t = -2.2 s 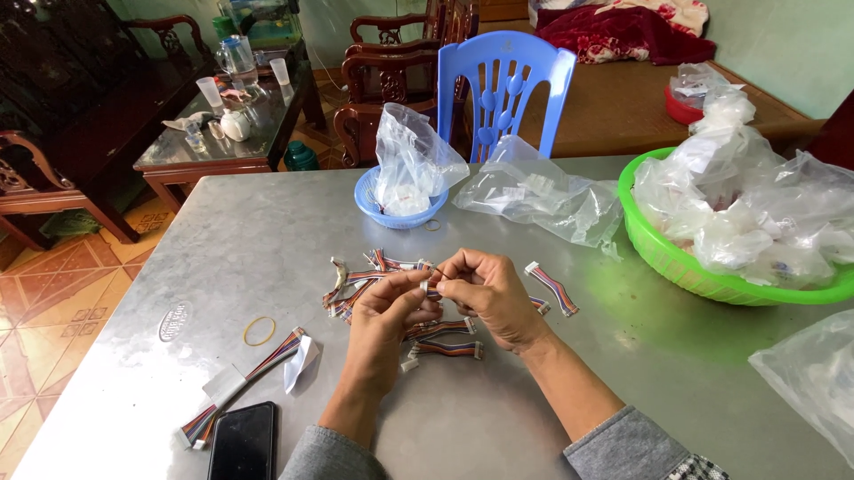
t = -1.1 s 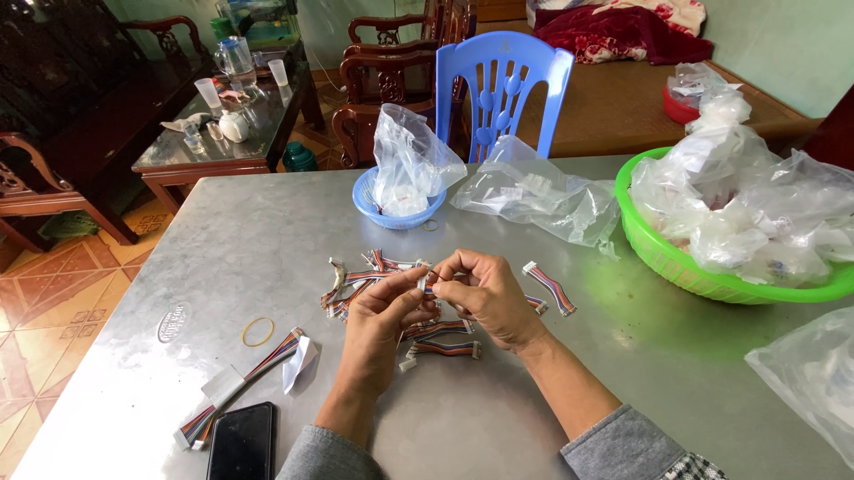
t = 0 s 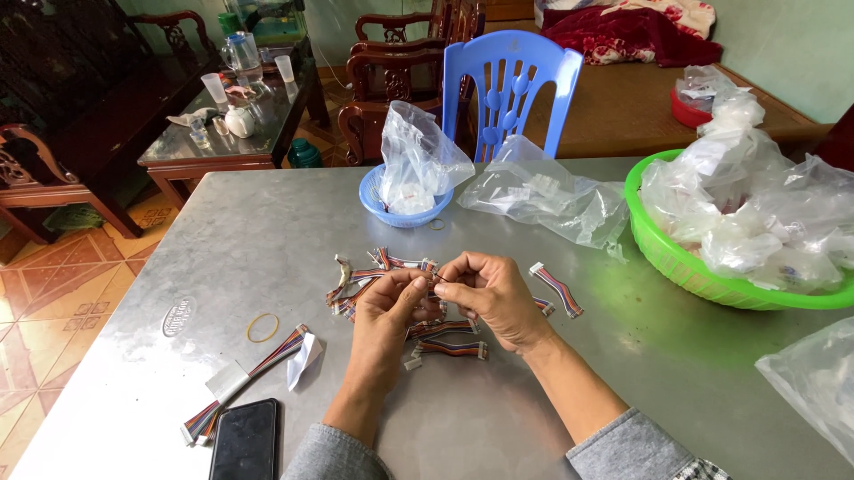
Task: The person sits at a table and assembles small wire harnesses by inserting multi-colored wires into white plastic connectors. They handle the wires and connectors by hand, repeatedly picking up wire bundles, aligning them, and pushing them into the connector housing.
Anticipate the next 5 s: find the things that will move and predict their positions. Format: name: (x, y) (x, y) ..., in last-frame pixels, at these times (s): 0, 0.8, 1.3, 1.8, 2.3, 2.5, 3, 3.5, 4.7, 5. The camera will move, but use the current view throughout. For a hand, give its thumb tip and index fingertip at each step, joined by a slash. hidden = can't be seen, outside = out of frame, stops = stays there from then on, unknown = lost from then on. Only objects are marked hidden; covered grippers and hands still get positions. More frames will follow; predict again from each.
multi-colored wire bundle: (435, 280) (439, 284) (438, 285) (434, 283) (436, 287) (436, 289) (437, 288) (441, 284) (541, 291) (541, 291)
white plastic connector: (428, 281) (430, 283) (430, 283) (426, 283) (431, 283) (429, 285) (430, 284) (434, 280) (512, 275) (512, 275)
multi-colored wire bundle: (446, 327) (446, 327) (446, 327) (446, 327) (446, 327) (446, 327) (446, 327) (446, 327) (449, 320) (441, 294)
left hand: (424, 281)/(429, 277) (428, 292)/(431, 271) (427, 291)/(430, 273) (424, 290)/(428, 272) (431, 288)/(431, 274) (426, 288)/(430, 275) (425, 289)/(430, 273) (430, 289)/(433, 272) (386, 272)/(391, 263) (389, 271)/(395, 263)
right hand: (436, 291)/(444, 288) (444, 293)/(452, 291) (439, 290)/(449, 290) (434, 285)/(439, 284) (442, 291)/(447, 292) (444, 294)/(449, 294) (442, 296)/(447, 295) (436, 289)/(445, 293) (451, 332)/(459, 324) (443, 298)/(436, 299)

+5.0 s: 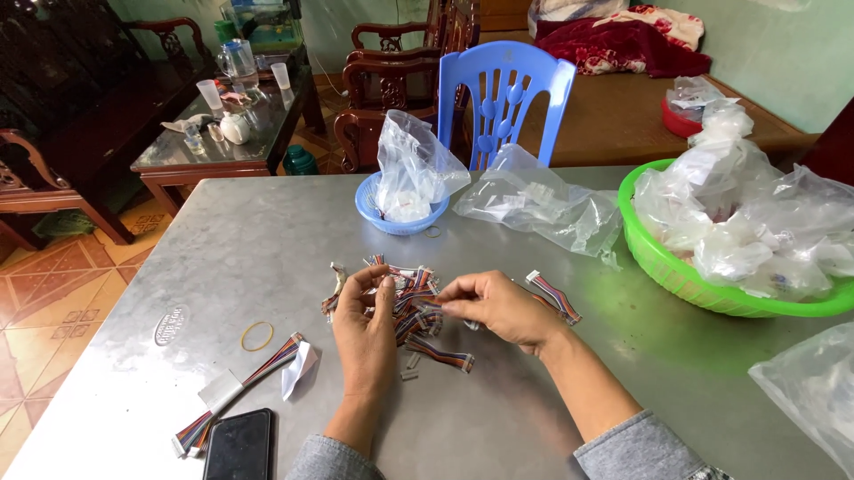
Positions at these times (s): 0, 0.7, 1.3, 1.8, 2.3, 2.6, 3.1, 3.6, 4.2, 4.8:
multi-colored wire bundle: (438, 303) (439, 279) (438, 272) (471, 263) (461, 324) (439, 312) (443, 294) (449, 280) (439, 279) (428, 285)
multi-colored wire bundle: (442, 355) (442, 355) (442, 355) (442, 355) (440, 353) (427, 329) (434, 334) stops
white plastic connector: (412, 360) (412, 360) (412, 360) (412, 360) (412, 360) (412, 360) (424, 299) (416, 288) (403, 286) (413, 287)
left hand: (386, 280)/(392, 271) (434, 303)/(443, 306) (425, 294)/(435, 302) (418, 312)/(429, 300) (366, 299)/(381, 293) (370, 301)/(389, 285) (398, 288)/(403, 278) (425, 297)/(420, 284) (406, 291)/(405, 278) (410, 285)/(414, 284)
right hand: (440, 307)/(433, 307) (426, 291)/(437, 301) (430, 284)/(446, 295) (454, 256)/(453, 258) (432, 316)/(429, 315) (432, 317)/(423, 312) (431, 304)/(425, 295) (423, 288)/(418, 283) (435, 279)/(430, 277) (425, 287)/(421, 295)

